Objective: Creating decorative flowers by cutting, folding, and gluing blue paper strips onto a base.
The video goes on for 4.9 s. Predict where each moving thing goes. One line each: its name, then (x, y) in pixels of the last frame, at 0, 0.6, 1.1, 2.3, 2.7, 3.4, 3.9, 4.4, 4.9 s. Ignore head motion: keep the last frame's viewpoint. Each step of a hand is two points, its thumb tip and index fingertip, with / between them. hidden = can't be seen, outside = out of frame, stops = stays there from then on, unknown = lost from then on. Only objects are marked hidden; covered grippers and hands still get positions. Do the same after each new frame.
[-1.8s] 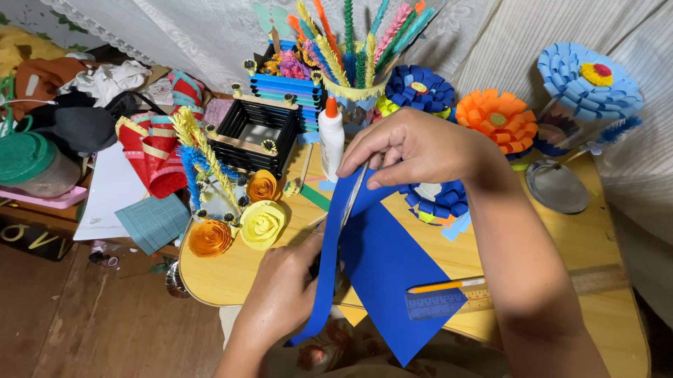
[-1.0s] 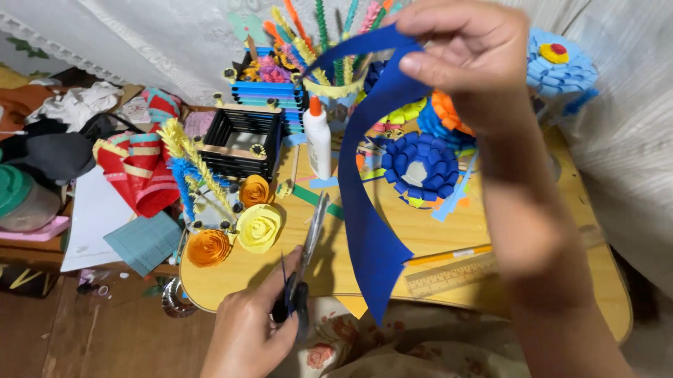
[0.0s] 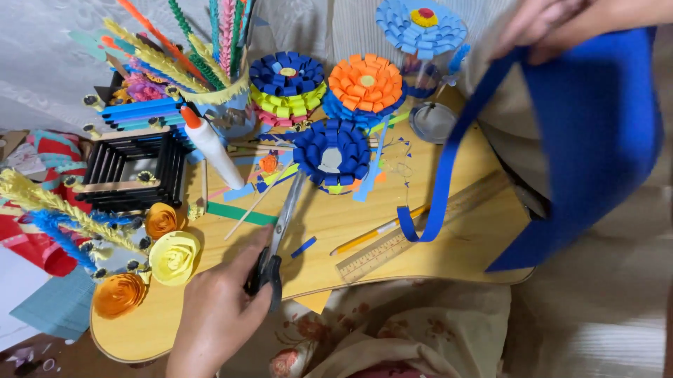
black-handled scissors: (276, 244) (286, 243) (294, 240) (302, 235) stops
large blue paper sheet: (400, 190) (451, 202) (434, 171) stops
blue paper strip: (318, 144) (371, 181) (348, 161) (295, 150) (286, 151) (288, 146) (292, 153) (283, 128) (279, 158)
left hand: (262, 285)/(270, 228) (265, 292)/(270, 238) (256, 265)/(270, 241) (289, 158)/(296, 156) (302, 170)/(306, 172) (275, 161)/(299, 140) (293, 173)/(306, 168) (289, 161)/(299, 185) (244, 141)/(246, 138)

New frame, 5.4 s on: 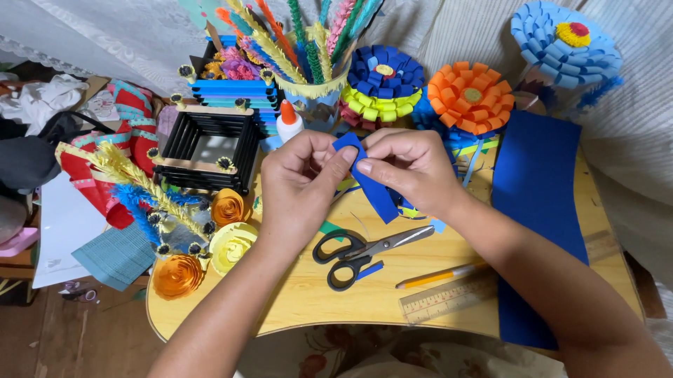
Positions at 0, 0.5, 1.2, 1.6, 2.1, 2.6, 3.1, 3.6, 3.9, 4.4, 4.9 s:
blue paper strip: (368, 181) (369, 184) (364, 185) (364, 186) (371, 183) (376, 149) (384, 129) (385, 128) (392, 120) (400, 112) (398, 118)
left hand: (352, 149)/(348, 156) (354, 153)/(351, 148) (347, 152)/(347, 139) (345, 151)/(348, 141) (351, 150)/(338, 118) (374, 182)/(364, 138) (380, 183)/(365, 138) (382, 185)/(365, 139) (383, 189)/(370, 144) (346, 264)/(339, 250) (314, 264)/(343, 245)
right hand: (358, 161)/(364, 172) (363, 161)/(369, 140) (360, 163)/(365, 141) (362, 163)/(369, 148) (365, 163)/(363, 154) (381, 143)/(375, 107) (386, 134)/(390, 94) (387, 136)/(389, 93) (396, 125)/(398, 81) (401, 117)/(402, 84) (400, 119)/(397, 90)

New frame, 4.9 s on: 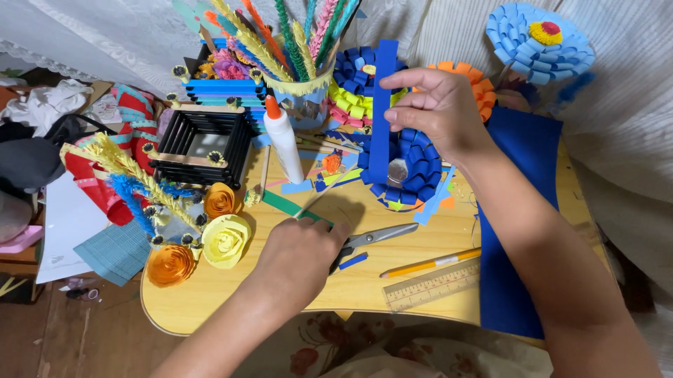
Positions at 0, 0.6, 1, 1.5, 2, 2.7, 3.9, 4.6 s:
black-handled scissors: (354, 242) (345, 250) (328, 224) (340, 213) (344, 215) (353, 250) stops
blue paper strip: (382, 112) (386, 116) (392, 121) (378, 132) (376, 138) (377, 134) (376, 152) (366, 152)
left hand: (305, 255)/(333, 237) (305, 258)/(334, 237) (273, 257)/(309, 206) (289, 242)/(335, 193) (285, 232)/(340, 195) (297, 245)/(348, 238) (362, 177)/(390, 163) (366, 168)/(365, 181)
right hand: (383, 113)/(380, 86) (388, 115)/(383, 87) (394, 119)/(386, 91) (382, 135)/(372, 107) (378, 137)/(367, 109) (379, 135)/(372, 106) (378, 146)/(367, 127) (365, 154)/(353, 122)

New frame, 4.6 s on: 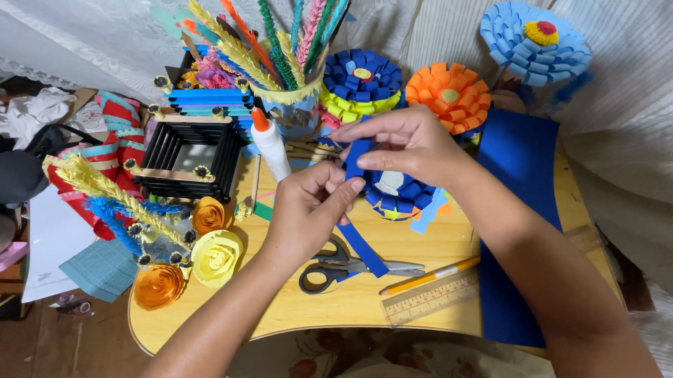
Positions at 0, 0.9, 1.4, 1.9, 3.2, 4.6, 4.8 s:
blue paper strip: (356, 163) (352, 163) (344, 176) (346, 177) (346, 188) (343, 182) (350, 167)
left hand: (356, 180)/(356, 193) (350, 175)/(331, 171) (337, 170)/(332, 168) (337, 170)/(338, 174) (325, 166)/(331, 164) (322, 169)/(327, 170) (322, 226)/(327, 224)
right hand: (355, 165)/(341, 132) (349, 154)/(344, 91) (345, 165)/(339, 98) (344, 161)/(338, 101) (340, 169)/(333, 109) (342, 165)/(335, 156) (352, 155)/(348, 139)

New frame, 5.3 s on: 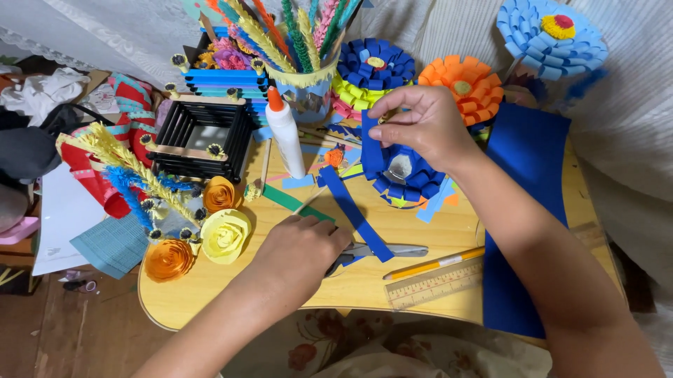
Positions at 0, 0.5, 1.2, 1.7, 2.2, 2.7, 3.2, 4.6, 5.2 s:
black-handled scissors: (355, 250) (342, 256) (321, 198) (328, 204) (320, 205) (341, 259) (346, 257) stops
blue paper strip: (372, 145) (378, 141) (370, 158) (365, 162) (358, 170) (372, 186) (385, 223) stops
blue paper strip: (354, 215) (354, 215) (354, 215) (354, 215) (354, 215) (354, 215) (365, 216) (345, 200) (359, 172)
left hand: (309, 252)/(345, 234) (288, 260)/(323, 245) (274, 235)/(309, 171) (278, 237)/(318, 177) (264, 229)/(313, 183) (287, 257)/(327, 240) (301, 261)/(314, 255) (308, 252)/(320, 255) (307, 259)/(321, 256)
right hand: (369, 134)/(370, 114) (374, 131)/(375, 110) (366, 150)/(364, 127) (361, 151)/(358, 131) (353, 159)/(350, 138) (367, 175)/(358, 158) (343, 193)/(342, 173) (346, 162)/(339, 153) (365, 131)/(368, 120)

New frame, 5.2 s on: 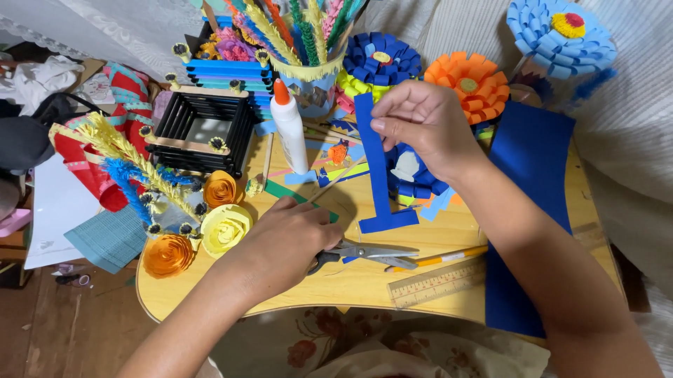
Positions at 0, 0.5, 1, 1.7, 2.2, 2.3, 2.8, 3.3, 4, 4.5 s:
blue paper strip: (375, 163) (369, 176) (362, 145) (351, 150) (353, 157) (352, 158) (343, 168) (341, 169) (342, 177) (337, 175)
left hand: (310, 253)/(325, 250) (353, 163)/(382, 148) (361, 168)/(370, 170) (354, 165)/(350, 162) (352, 167)/(352, 173) (351, 166)/(351, 170) (337, 153)/(343, 156) (335, 153)/(340, 160) (337, 158)/(343, 164) (332, 155)/(336, 162)
right hand: (372, 124)/(376, 113) (372, 131)/(365, 117) (380, 123)/(367, 113) (356, 152)/(360, 124) (360, 149)/(358, 120) (359, 150)/(358, 123) (354, 155)/(351, 130) (352, 157)/(349, 128) (352, 157)/(347, 152) (348, 166)/(352, 158)

